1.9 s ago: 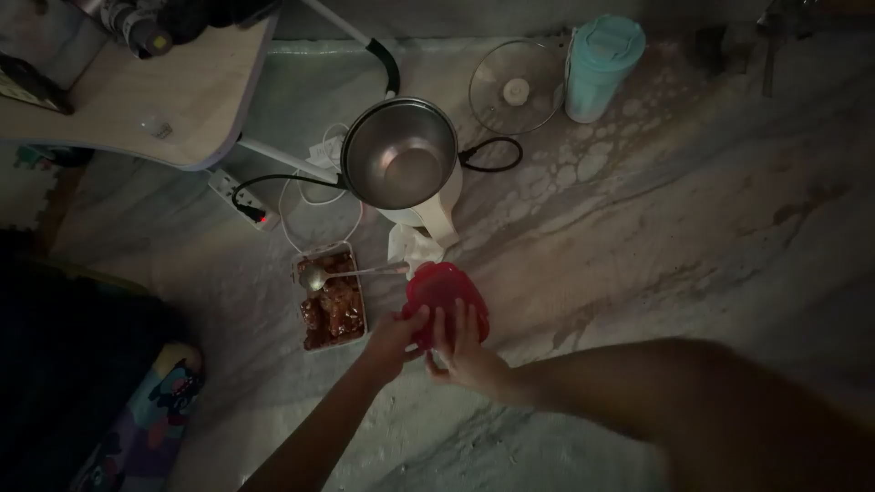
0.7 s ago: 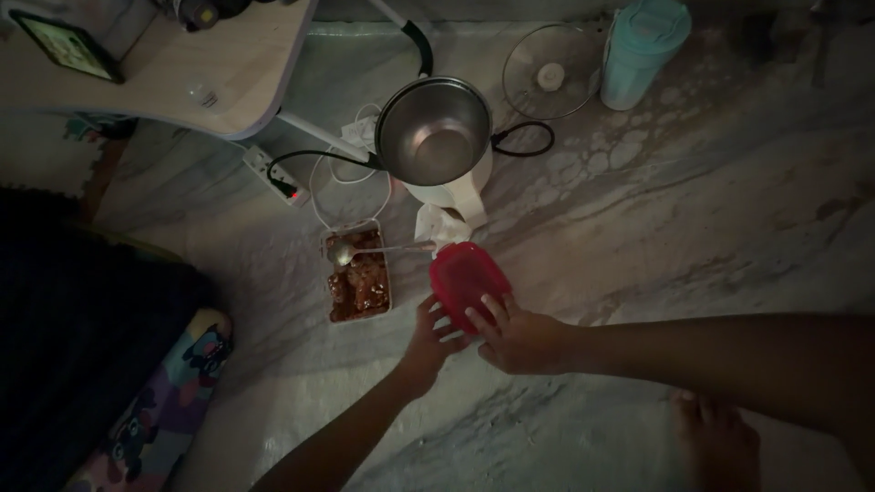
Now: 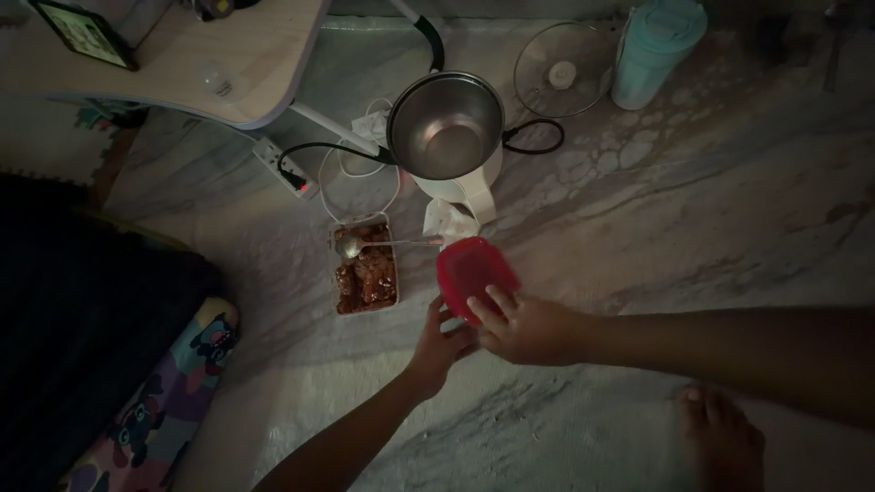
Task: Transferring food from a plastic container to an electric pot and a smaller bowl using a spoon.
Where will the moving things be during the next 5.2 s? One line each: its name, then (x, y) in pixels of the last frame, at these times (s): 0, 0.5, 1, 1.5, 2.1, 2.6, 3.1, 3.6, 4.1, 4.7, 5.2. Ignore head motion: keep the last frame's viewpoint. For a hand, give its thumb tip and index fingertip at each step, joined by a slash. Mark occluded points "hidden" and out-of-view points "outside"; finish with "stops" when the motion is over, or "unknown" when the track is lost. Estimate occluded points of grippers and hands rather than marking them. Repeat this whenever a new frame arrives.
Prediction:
red plastic lid: (477, 279) (536, 241) (606, 252) (680, 212) stops
small white tub of brown liquid: (472, 291) (478, 290) (513, 283) (559, 243) (586, 198) (593, 192) stops
metal spoon: (379, 245) (379, 245) (379, 245) (379, 245) (379, 245) (387, 245) (383, 248) (400, 239) (596, 155) (630, 194) (614, 206)
left hand: (472, 330)/(448, 295) (454, 308)/(454, 306) (494, 294)/(489, 296) (542, 252)/(536, 252) (573, 210)/(564, 209) (471, 278)/(470, 273) (372, 293)/(370, 290) (352, 280)/(354, 280) (502, 240)/(474, 216) (549, 244)/(509, 206) (598, 221)/(588, 227)
right hand: (499, 344)/(490, 324) (582, 239)/(587, 244) (659, 238)/(653, 239) (658, 205)/(657, 213) (653, 153)/(654, 148) (433, 249)/(431, 242) (408, 251)/(400, 242) (421, 231)/(428, 243) (650, 159)/(649, 172) (675, 205)/(671, 211) (646, 209)/(647, 212)

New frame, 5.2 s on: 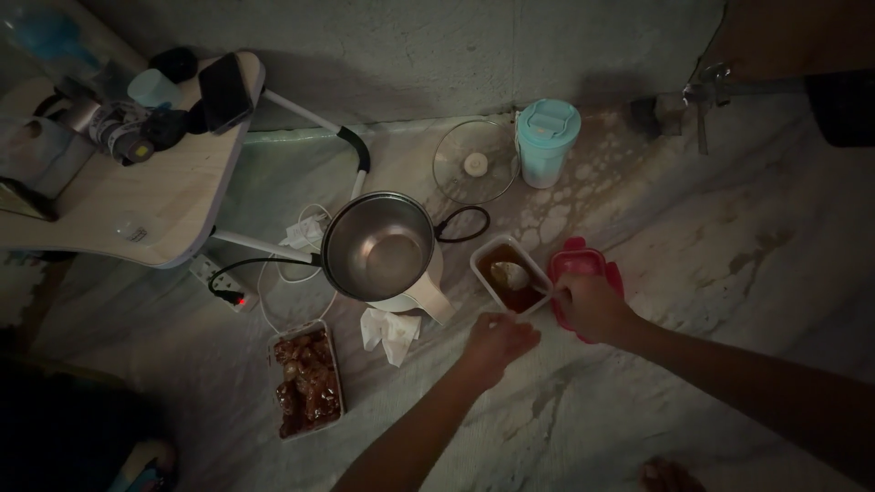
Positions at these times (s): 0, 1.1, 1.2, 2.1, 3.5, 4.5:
small white tub of brown liquid: (510, 276) (476, 260) (467, 262) stops
metal spoon: (535, 286) (514, 272) (518, 272) (514, 259) (394, 226) (546, 86)
left hand: (514, 313)/(510, 315) (496, 303)/(496, 308) (491, 311)/(480, 306) (394, 310)/(382, 298) (301, 341)/(309, 338) (582, 171)/(568, 159)
right hand: (555, 294)/(558, 295) (544, 279)/(546, 285) (545, 277)/(548, 283) (547, 264)/(549, 268) (429, 237)/(423, 227) (588, 99)/(587, 109)

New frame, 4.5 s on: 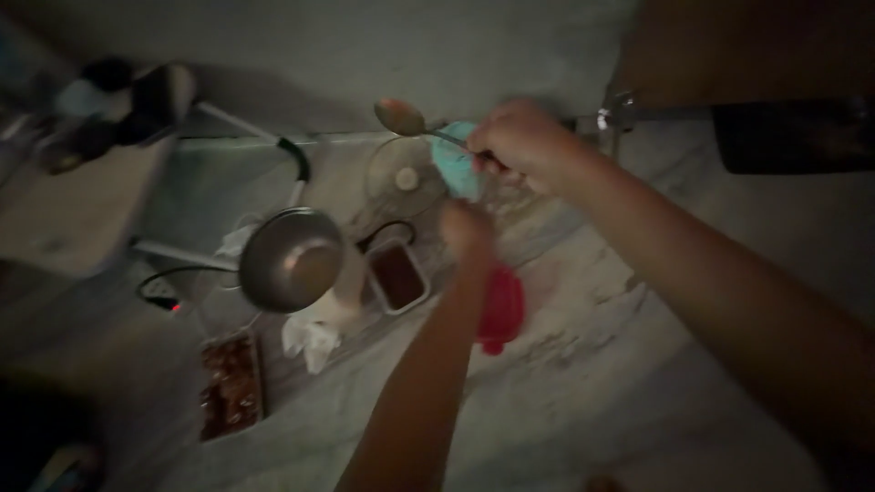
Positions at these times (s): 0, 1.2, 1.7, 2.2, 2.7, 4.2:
metal spoon: (436, 133) (482, 61) (602, 68) (651, 44) (525, 77) (366, 288)
glass pot lid with white knob: (406, 176) (400, 169) (496, 202) (544, 267) (597, 350) (289, 252)
left hand: (492, 204)/(480, 193) (419, 201)/(417, 206) (458, 261)/(466, 259) (530, 227)/(533, 215) (604, 336)/(603, 325) (287, 239)/(264, 228)
right hand: (471, 146)/(471, 155) (509, 104)/(511, 108) (560, 158)/(578, 155) (616, 120)/(653, 128) (521, 152)/(558, 158) (395, 292)/(408, 308)

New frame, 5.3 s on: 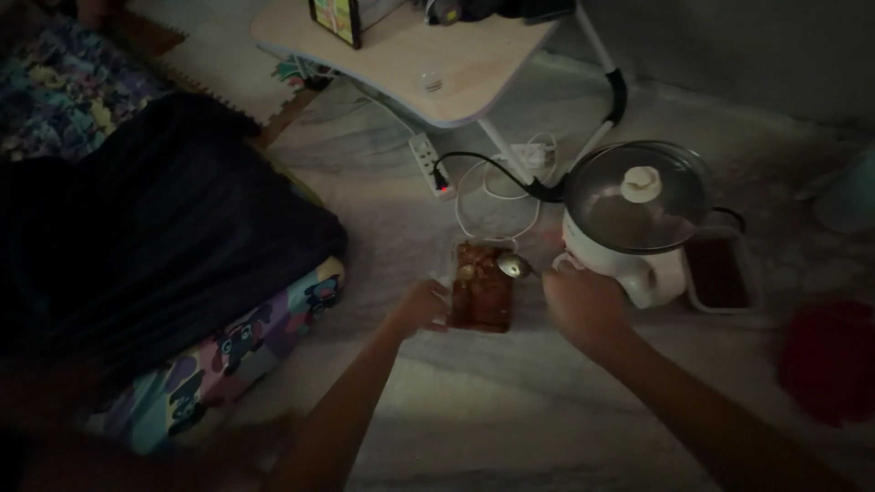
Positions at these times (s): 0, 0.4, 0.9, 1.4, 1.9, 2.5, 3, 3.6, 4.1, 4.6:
metal spoon: (530, 271) (520, 270) (516, 265) (516, 256) (530, 265) (537, 270) (536, 271) (535, 279) (535, 297) (544, 330)
clear plastic container of marinated meat: (483, 287) (484, 286) (488, 288) (491, 289) (493, 299) (494, 298) (495, 303) (494, 304) (494, 300) (483, 296)
left hand: (449, 310)/(446, 292) (440, 309)/(445, 300) (446, 320)/(450, 306) (451, 312)/(446, 307) (443, 307)/(445, 302) (439, 309)/(446, 298) (438, 303)/(446, 295) (432, 299)/(443, 291) (478, 259)/(471, 239) (580, 278)/(586, 258)
right hand: (558, 291)/(559, 287) (542, 280)/(546, 283) (540, 268)/(544, 267) (532, 275)/(535, 278) (538, 270)/(533, 264) (558, 292)/(540, 270) (548, 268)/(547, 266) (549, 284)/(540, 276) (537, 299)/(537, 299) (634, 302)/(679, 280)

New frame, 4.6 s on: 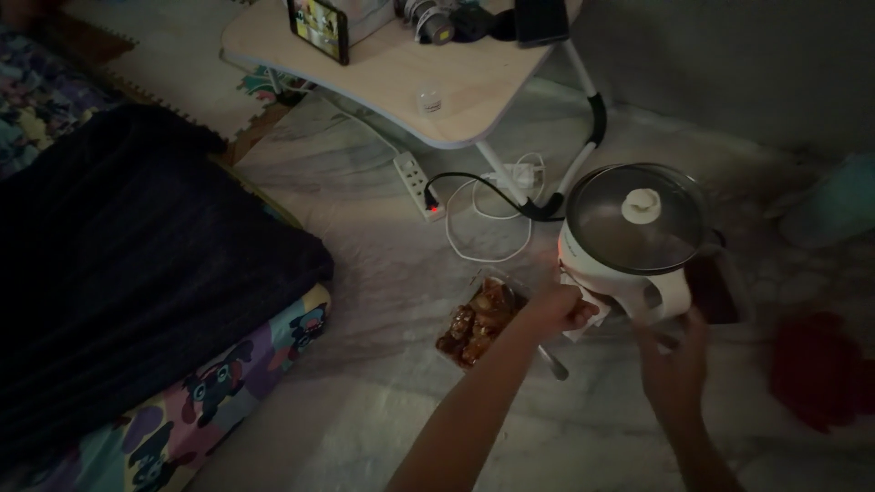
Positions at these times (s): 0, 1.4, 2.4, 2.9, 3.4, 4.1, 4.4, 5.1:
metal spoon: (543, 353) (533, 320) (539, 303) (542, 317) (538, 315) (539, 316) (540, 302) (524, 303)
left hand: (577, 298)/(580, 277) (442, 286)/(442, 274) (429, 333)/(438, 317) (424, 334)/(437, 316) stops
right hand: (640, 323)/(681, 299) (542, 330)/(546, 329) (569, 326)/(570, 320) (561, 323)/(565, 340) (561, 322)/(553, 324) (560, 323)/(553, 332) (562, 317)/(556, 318) (558, 337)/(539, 306)

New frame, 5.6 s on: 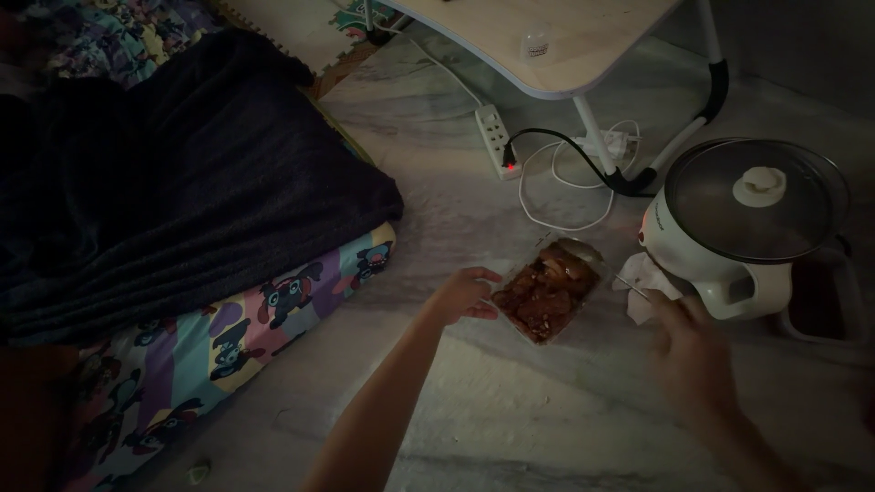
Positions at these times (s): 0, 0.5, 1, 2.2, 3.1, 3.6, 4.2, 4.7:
metal spoon: (622, 280) (612, 291) (614, 292) (597, 293) (589, 286) (605, 269) (591, 271) (617, 287)
right hand: (664, 331)/(651, 292) (631, 335)/(616, 302) (639, 295)/(649, 307) (607, 296)/(611, 302) (626, 327)/(629, 315) (635, 302)/(634, 294) (611, 288)/(614, 278) (642, 295)/(639, 306)

